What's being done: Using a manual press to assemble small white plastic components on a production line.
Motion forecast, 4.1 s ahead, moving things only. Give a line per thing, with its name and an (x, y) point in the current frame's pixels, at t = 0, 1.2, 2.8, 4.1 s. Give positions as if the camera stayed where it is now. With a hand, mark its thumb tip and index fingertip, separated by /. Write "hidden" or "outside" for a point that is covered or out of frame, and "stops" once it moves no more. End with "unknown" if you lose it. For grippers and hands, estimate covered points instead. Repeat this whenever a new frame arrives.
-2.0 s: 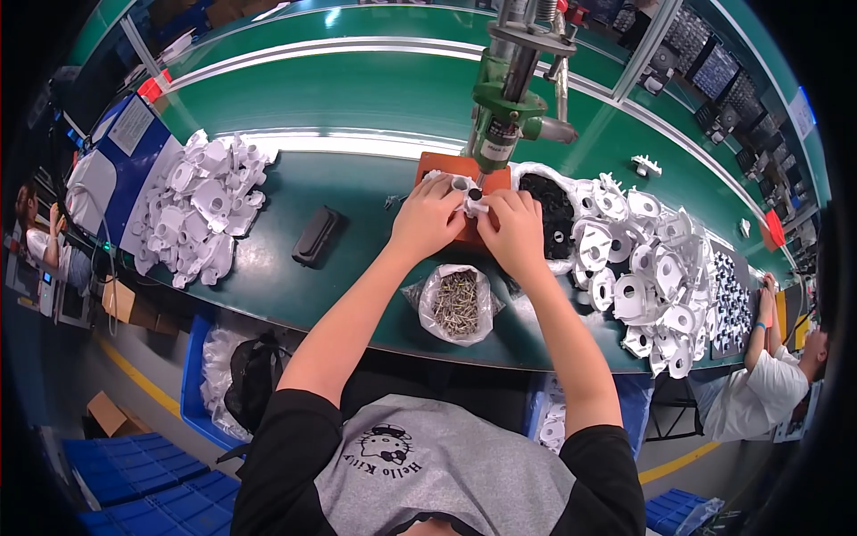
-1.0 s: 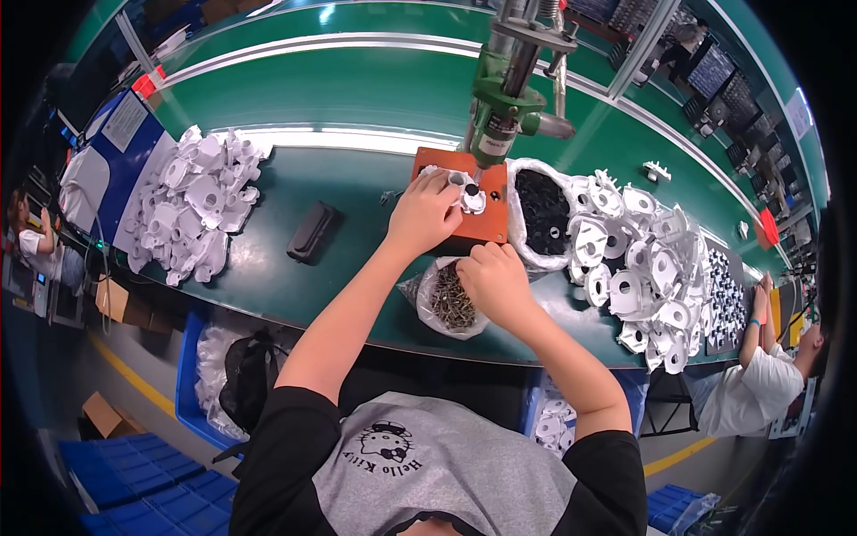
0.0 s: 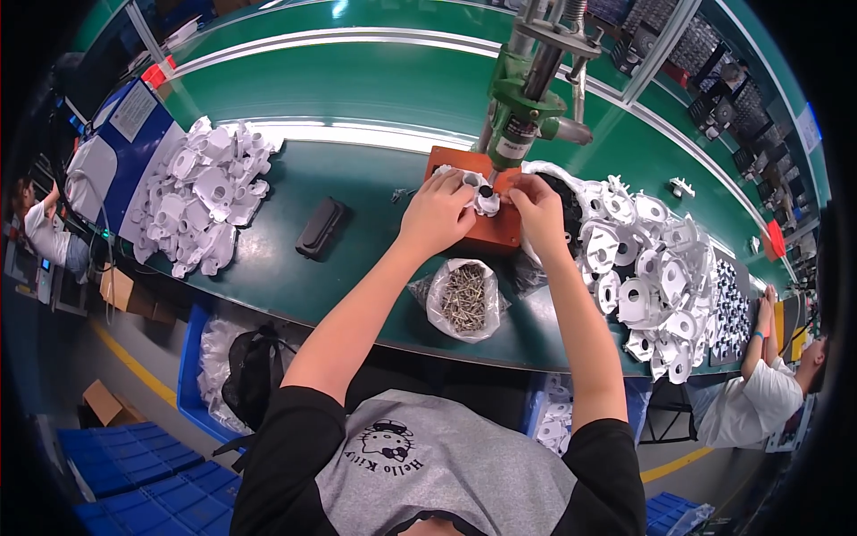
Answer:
white plastic assembly with black insert: (477, 193) (476, 191) (468, 184) (400, 90)
press lever with red knob: (580, 78) (580, 78) (626, 68) (574, 74)
left hand: (466, 205)/(466, 192) (467, 206)/(465, 192) (465, 206)/(464, 191) (420, 117)/(399, 99)
right hand: (511, 189)/(507, 179) (493, 186)/(495, 181) outside (592, 217)/(595, 193)

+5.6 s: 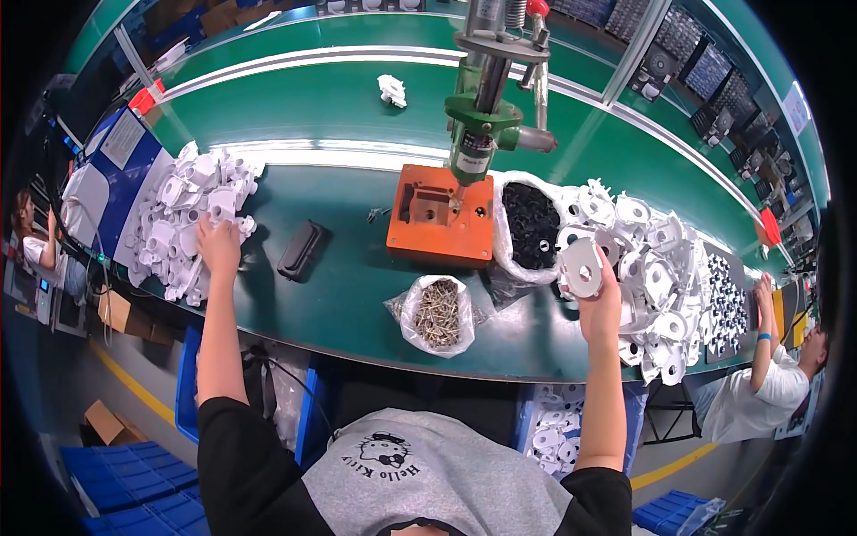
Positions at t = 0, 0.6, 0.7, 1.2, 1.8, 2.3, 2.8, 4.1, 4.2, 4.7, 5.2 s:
white plastic housing with tube socket: (218, 214) (446, 278) (458, 290) (486, 324) (481, 327) (473, 328) (479, 327) (443, 205) stops
white plastic plate with round hole: (581, 268) (495, 303) (497, 304) (502, 325) (497, 327) (490, 329) (489, 334) hidden hidden hidden hidden
small black insert: hidden hidden hidden hidden hidden hidden hidden (509, 224) (489, 213) (458, 203) (458, 206)
left hand: (234, 227)/(225, 228) (434, 296)/(429, 291) (453, 311)/(448, 304) (472, 345)/(474, 335) (468, 346)/(470, 334) (456, 349)/(454, 338) (453, 353)/(464, 336) (439, 223)/(436, 214) stops
right hand: (603, 266)/(593, 242) (508, 318)/(499, 271) (504, 320)/(494, 274) (520, 310)/(484, 297) (513, 309)/(479, 303) (501, 322)/(472, 303) (511, 307)/(463, 304) (515, 229)/(514, 224) (498, 217)/(498, 211) (465, 211)/(466, 204) (463, 242)/(464, 227)

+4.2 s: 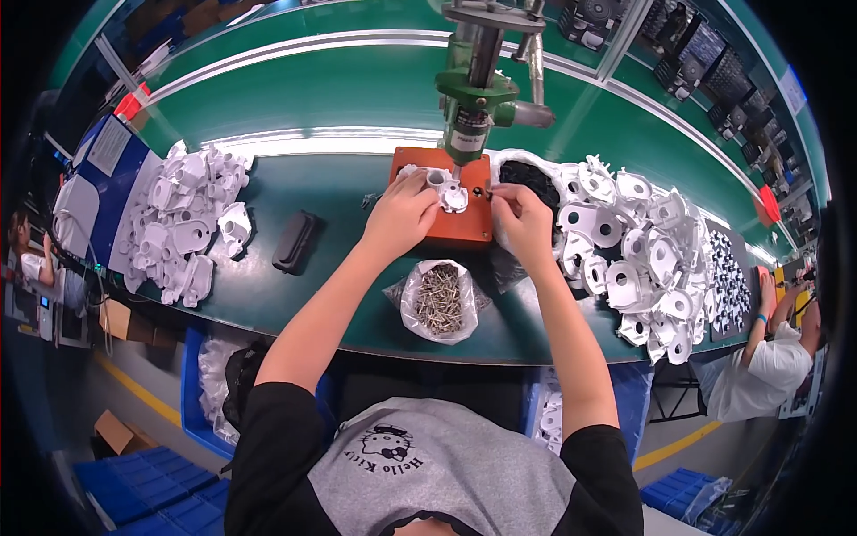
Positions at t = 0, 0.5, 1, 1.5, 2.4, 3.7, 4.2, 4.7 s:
small black insert: (487, 193) (454, 185) stops
small metal pin: hidden hidden hidden hidden (458, 267) (461, 179) stops
right hand: (497, 197)/(496, 191) (462, 192)/(462, 185) (461, 225)/(462, 208) (439, 305)/(433, 290) (466, 268)/(464, 263) (463, 182)/(464, 178) (466, 189)/(466, 180) (472, 202)/(463, 186)

